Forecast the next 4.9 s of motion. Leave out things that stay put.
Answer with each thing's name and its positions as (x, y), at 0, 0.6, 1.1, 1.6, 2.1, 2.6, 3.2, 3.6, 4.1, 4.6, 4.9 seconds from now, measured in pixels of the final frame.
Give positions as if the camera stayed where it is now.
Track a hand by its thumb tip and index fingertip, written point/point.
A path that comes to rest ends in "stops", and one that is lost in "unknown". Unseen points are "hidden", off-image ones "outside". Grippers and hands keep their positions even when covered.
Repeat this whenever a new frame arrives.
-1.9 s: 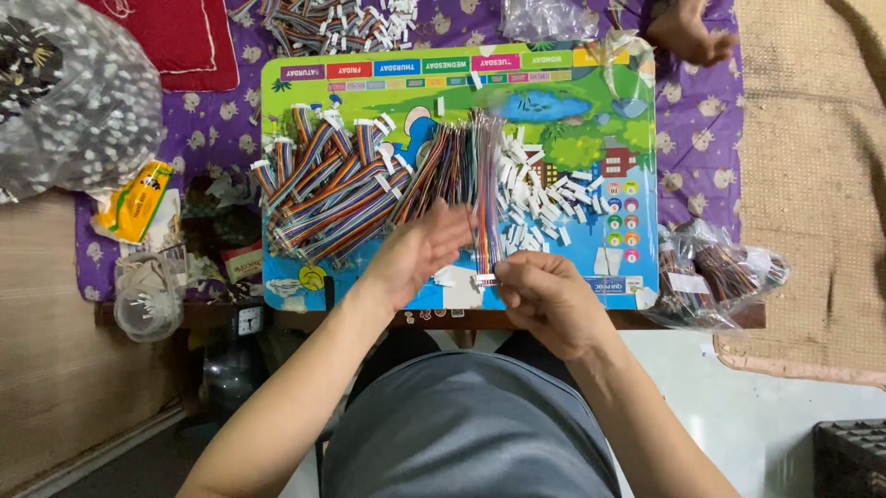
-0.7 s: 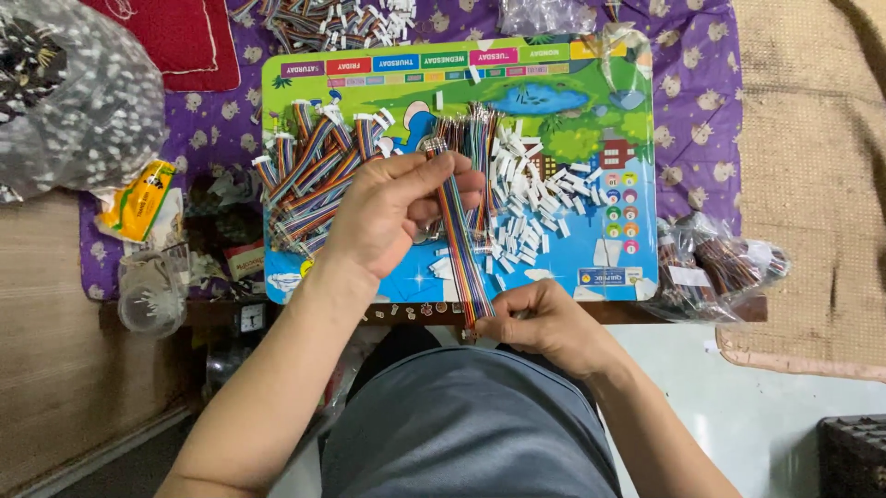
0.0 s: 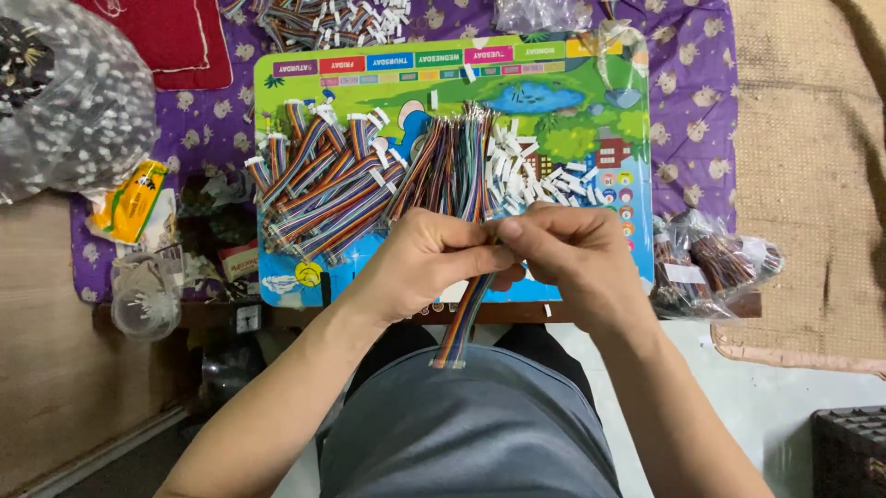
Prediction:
rainbow ribbon cable: (471, 296) (471, 305) (450, 290) (434, 306) (415, 298) (407, 283) (400, 288) (398, 292) (397, 294) (403, 290) (404, 289)
small white connector housing: hidden hidden hidden (504, 238) (495, 261) (503, 258) (497, 261) (494, 268) (496, 270) (493, 257) (492, 251)
left hand: (522, 260)/(524, 269) (518, 263)/(513, 286) (499, 240)/(506, 259) (493, 276)/(495, 292) (487, 280)/(485, 294) (483, 273)/(481, 286) (473, 278)/(477, 289) (469, 284)/(473, 294) (473, 285)/(476, 296) (478, 269)/(480, 283) (478, 262)/(485, 278)
right hand: (503, 225)/(499, 243) (514, 227)/(499, 251) (525, 209)/(502, 229) (504, 237)/(493, 221) (502, 276)/(490, 258) (517, 275)/(506, 253) (504, 268)/(493, 253) (501, 274)/(494, 263) (496, 276)/(493, 265) (490, 257)/(495, 248) (489, 254)/(492, 248)

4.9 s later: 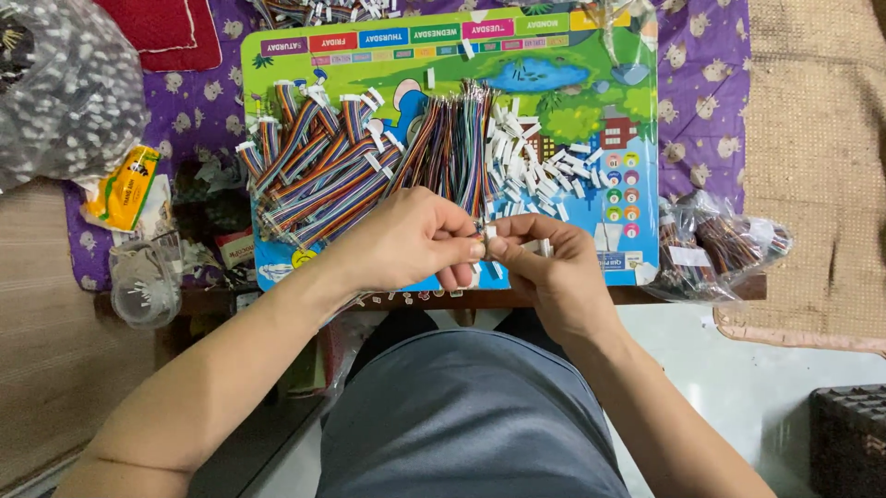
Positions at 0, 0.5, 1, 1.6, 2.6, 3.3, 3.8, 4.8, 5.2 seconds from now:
rainbow ribbon cable: (399, 281) (398, 281) (392, 284) (395, 278) (391, 268) (390, 263) (396, 268) (381, 242) (381, 239)
left hand: (475, 252)/(482, 268) (468, 251)/(472, 272) (462, 243)/(462, 259) (463, 256)/(467, 278) (455, 256)/(460, 275) (458, 254)/(460, 274) (463, 250)/(458, 275) (470, 247)/(454, 263) (463, 252)/(453, 260)

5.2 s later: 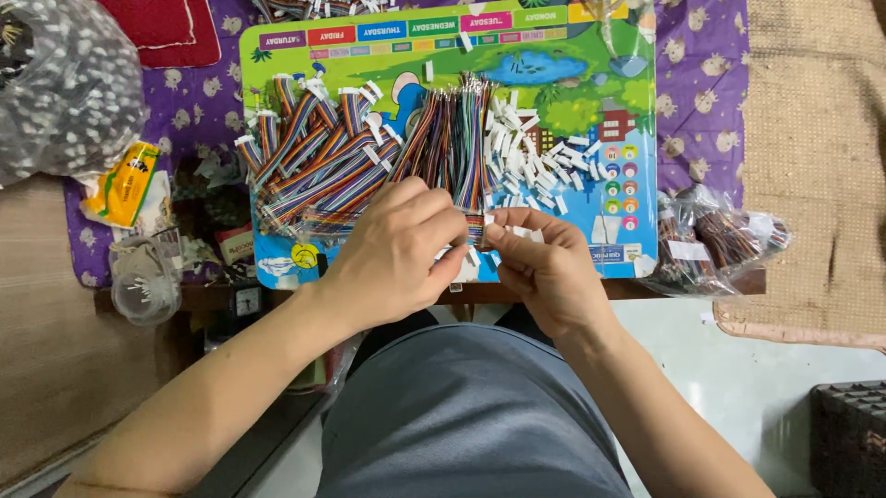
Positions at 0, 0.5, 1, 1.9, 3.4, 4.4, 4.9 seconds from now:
rainbow ribbon cable: (379, 228) (389, 242) (395, 242) (336, 189) (355, 210) stops
rainbow ribbon cable: hidden hidden hidden hidden (455, 108) (452, 254) (453, 263)
left hand: (461, 241)/(450, 249) (477, 240)/(473, 228) (465, 231)/(451, 240) (394, 177)/(387, 190) (477, 174)/(481, 198) (504, 202)/(478, 245) (502, 213)/(498, 246)
right hand: (485, 232)/(486, 227) (485, 233)/(488, 227) (479, 228)/(479, 219) (529, 195)/(512, 197) (462, 216)/(474, 238) (494, 173)/(486, 199) (501, 186)/(470, 182)

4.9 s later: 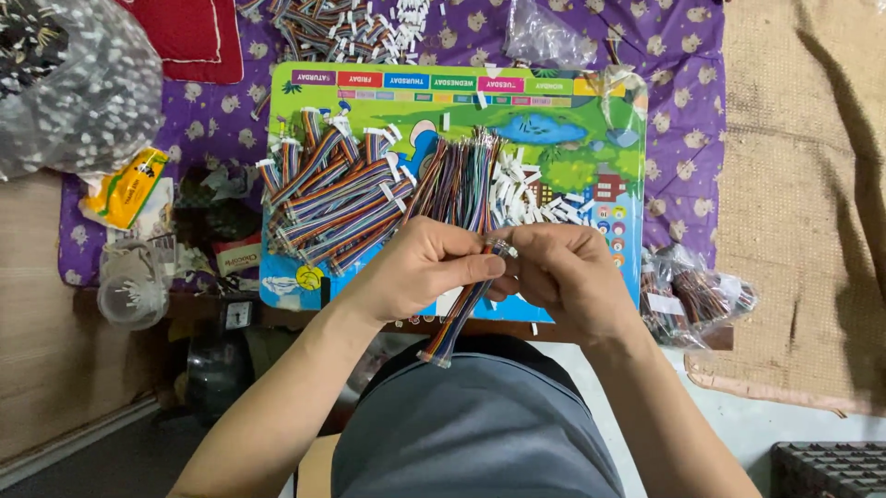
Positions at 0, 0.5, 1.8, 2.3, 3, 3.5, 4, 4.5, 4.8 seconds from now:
rainbow ribbon cable: (464, 303) (455, 305) (437, 308) (440, 307) (437, 298) (434, 297) (429, 295) (425, 299) (427, 302)
small white connector housing: hidden hidden (502, 265) (525, 270) (522, 277) stops
left hand: (511, 264)/(505, 292) (519, 262)/(522, 278) (513, 291)/(507, 306) (514, 296)/(512, 308) (506, 292)/(508, 300) stops
right hand: (511, 240)/(484, 233) (510, 237)/(497, 251) (512, 291)/(497, 260) (536, 284)/(524, 272) (535, 291)/(522, 275) (532, 289)/(519, 274) (525, 285)/(522, 281) stops

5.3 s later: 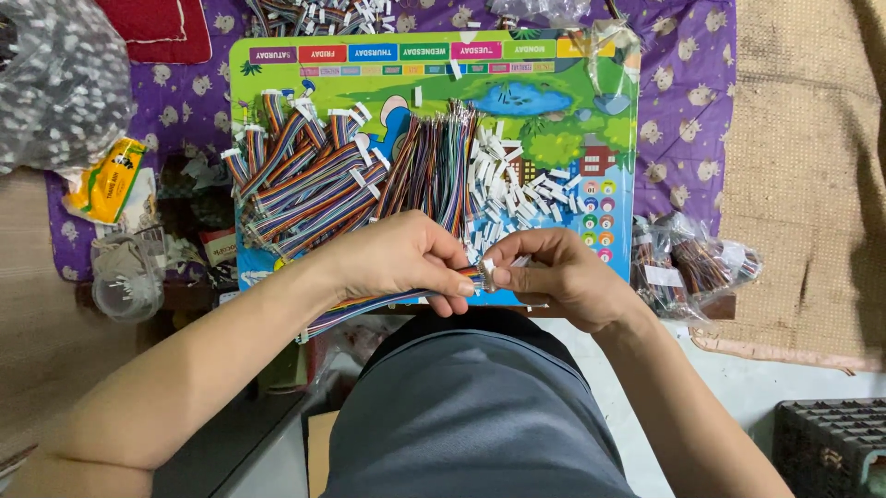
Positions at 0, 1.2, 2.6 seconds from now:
small white connector housing: (489, 271) (485, 253) (490, 263)
left hand: (469, 292)/(477, 290) (465, 268)/(472, 273) (458, 258)/(459, 276)
right hand: (492, 280)/(493, 275) (488, 259)/(489, 252) (493, 274)/(488, 264)

